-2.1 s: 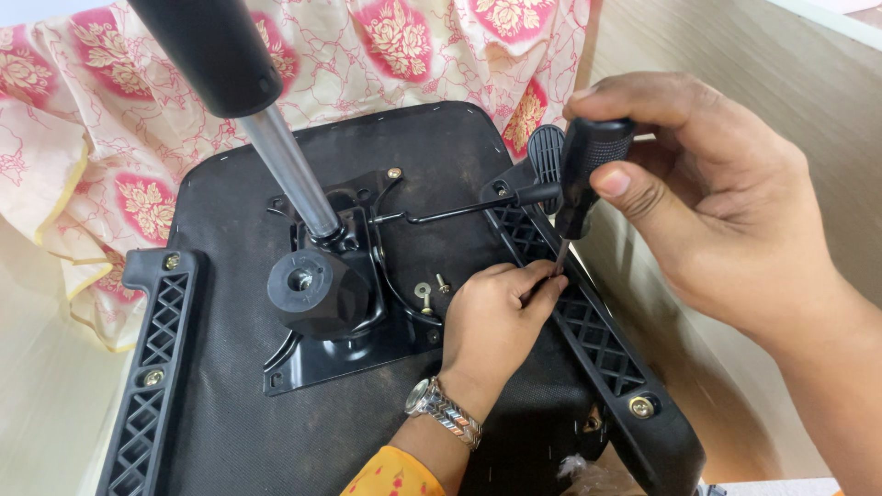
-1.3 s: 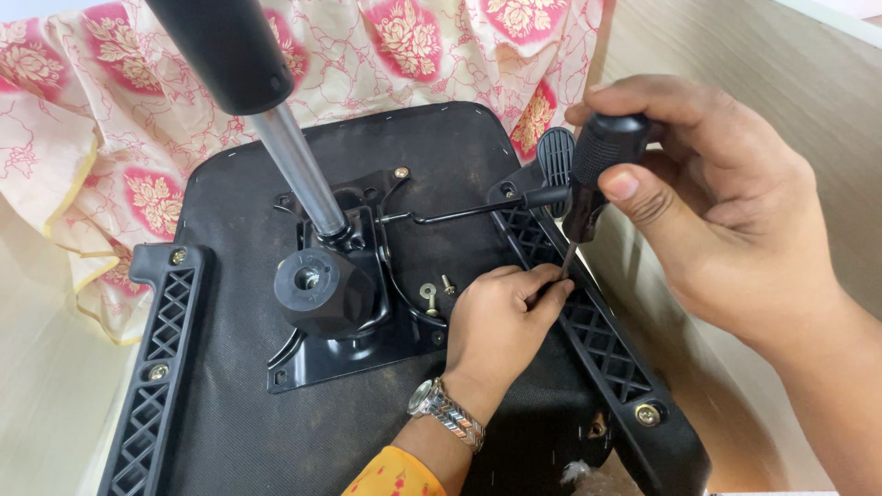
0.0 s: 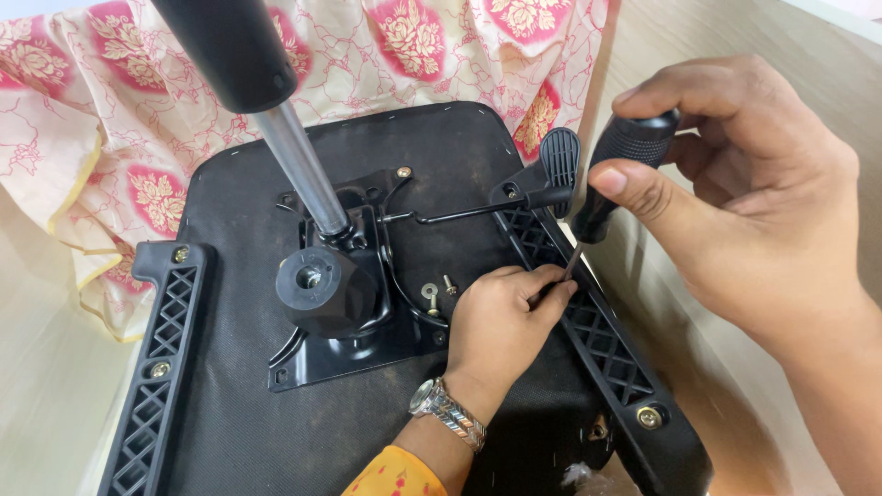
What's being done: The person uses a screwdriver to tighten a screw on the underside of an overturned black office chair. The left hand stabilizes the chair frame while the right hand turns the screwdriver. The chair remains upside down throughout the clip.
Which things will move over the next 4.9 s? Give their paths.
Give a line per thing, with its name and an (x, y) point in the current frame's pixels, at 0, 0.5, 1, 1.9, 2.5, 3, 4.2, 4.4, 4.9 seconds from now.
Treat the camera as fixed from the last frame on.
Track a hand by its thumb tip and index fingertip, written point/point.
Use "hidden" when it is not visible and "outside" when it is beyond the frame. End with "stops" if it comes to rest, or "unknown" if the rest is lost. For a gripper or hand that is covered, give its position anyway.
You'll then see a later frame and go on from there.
black-handled screwdriver: (609, 179) (588, 184) (600, 188) (593, 191) (616, 184) (616, 165) (602, 173) (596, 170) (582, 186)
right hand: (604, 172)/(633, 106) (613, 186)/(609, 112) (608, 175)/(630, 113) (607, 187)/(625, 130) (608, 168)/(643, 107) (626, 153)/(647, 65) (620, 178)/(641, 93) (611, 188)/(634, 94) (603, 196)/(615, 115)

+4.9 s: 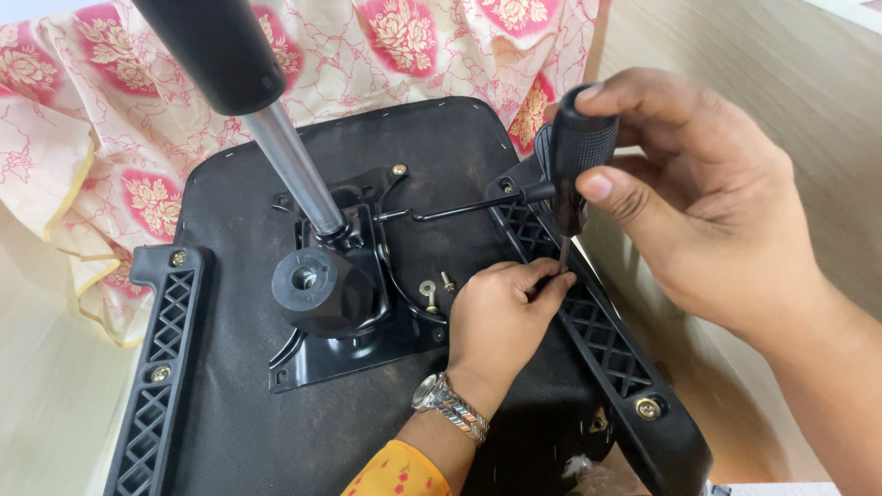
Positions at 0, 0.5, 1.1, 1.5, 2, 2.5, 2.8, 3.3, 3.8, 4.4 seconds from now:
black-handled screwdriver: (573, 176) (591, 160) (591, 165) (592, 168) (588, 169) (593, 173) (595, 165) (593, 172) (602, 173) (597, 168)
right hand: (594, 186)/(604, 104) (596, 171)/(627, 91) (596, 167)/(619, 68) (611, 164)/(623, 88) (592, 181)/(599, 72) (583, 184)/(599, 83) (591, 184)/(613, 80) (607, 175)/(615, 102) (594, 168)/(627, 92) (612, 163)/(618, 82)

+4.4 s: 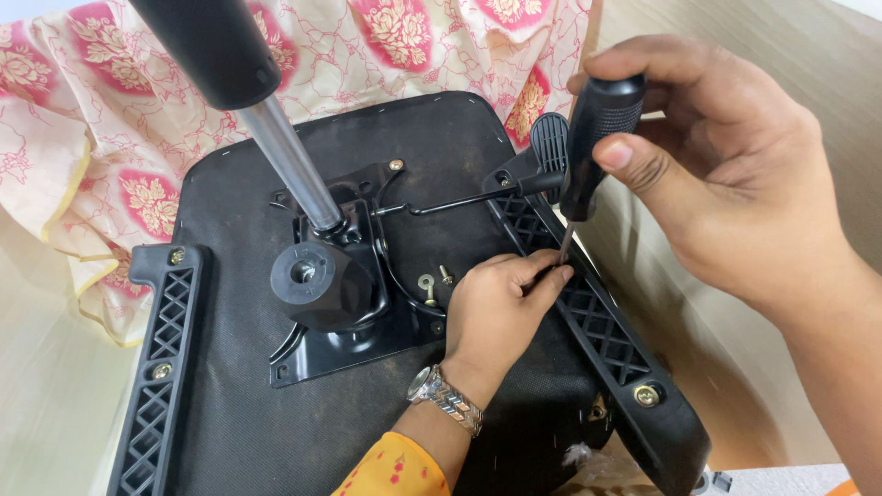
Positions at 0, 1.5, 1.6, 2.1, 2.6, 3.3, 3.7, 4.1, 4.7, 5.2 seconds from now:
black-handled screwdriver: (588, 160) (583, 169) (584, 166) (581, 175) (584, 169) (590, 165) (582, 159) (570, 170) (580, 168) (581, 168)
right hand: (604, 154)/(609, 73) (588, 174)/(595, 96) (587, 167)/(593, 89) (584, 183)/(587, 110) (571, 180)/(588, 95) (586, 159)/(606, 88) (597, 150)/(608, 82) (592, 162)/(582, 93) (586, 171)/(606, 91) (572, 180)/(591, 98)

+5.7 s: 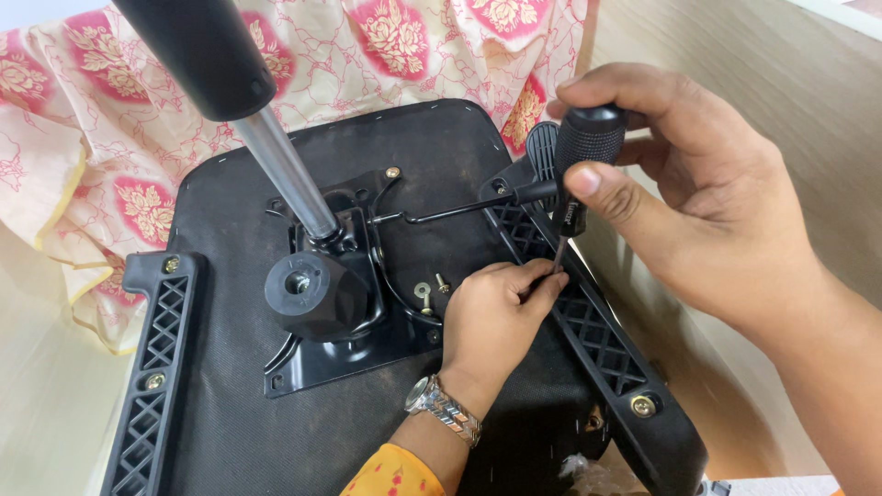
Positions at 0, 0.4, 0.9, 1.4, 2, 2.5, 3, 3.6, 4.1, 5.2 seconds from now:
right hand: (577, 182)/(582, 97) (583, 191)/(581, 126) (596, 165)/(605, 103) (584, 182)/(582, 121) (571, 184)/(590, 103) (586, 185)/(588, 120) (589, 179)/(600, 124) (593, 176)/(614, 120) (601, 162)/(611, 88) (587, 169)/(610, 104)

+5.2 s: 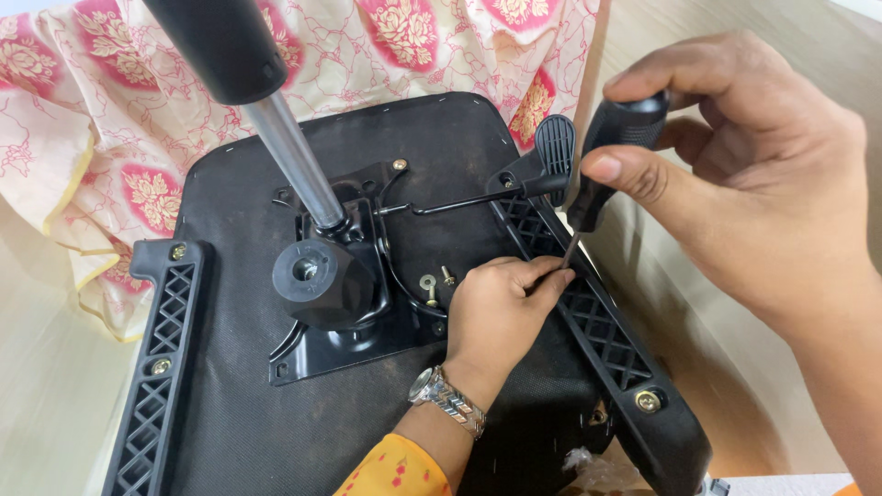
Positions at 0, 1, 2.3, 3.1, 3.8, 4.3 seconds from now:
black-handled screwdriver: (604, 165) (617, 174) (590, 191) (592, 191) (596, 192) (607, 191)
right hand: (601, 160)/(625, 94) (600, 178)/(627, 102) (606, 195)/(592, 136) (596, 204)/(602, 136) (619, 186)/(619, 142) (628, 180)/(640, 150)

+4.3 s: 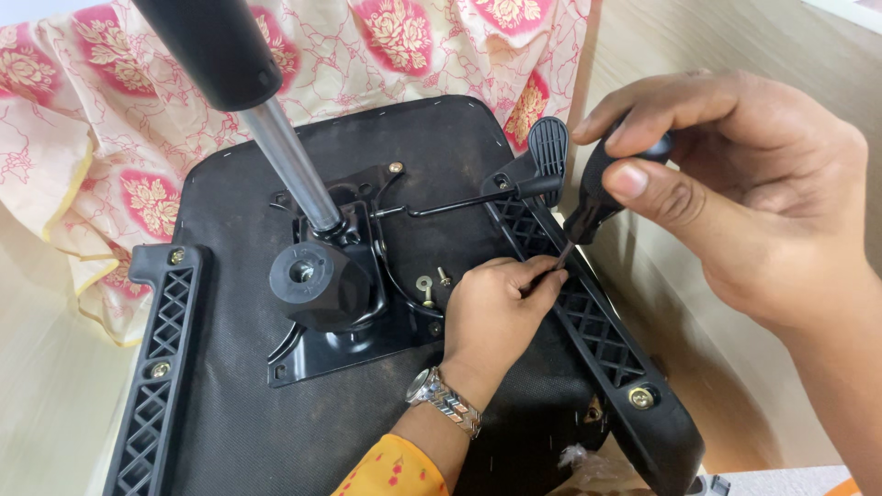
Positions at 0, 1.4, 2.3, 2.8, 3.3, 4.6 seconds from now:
black-handled screwdriver: (599, 190) (598, 163) (590, 184) stops
right hand: (620, 179)/(632, 149) (633, 130)/(622, 84) (596, 179)/(602, 117) (615, 164)/(606, 109) (590, 184)/(592, 126) (581, 180)/(594, 101)

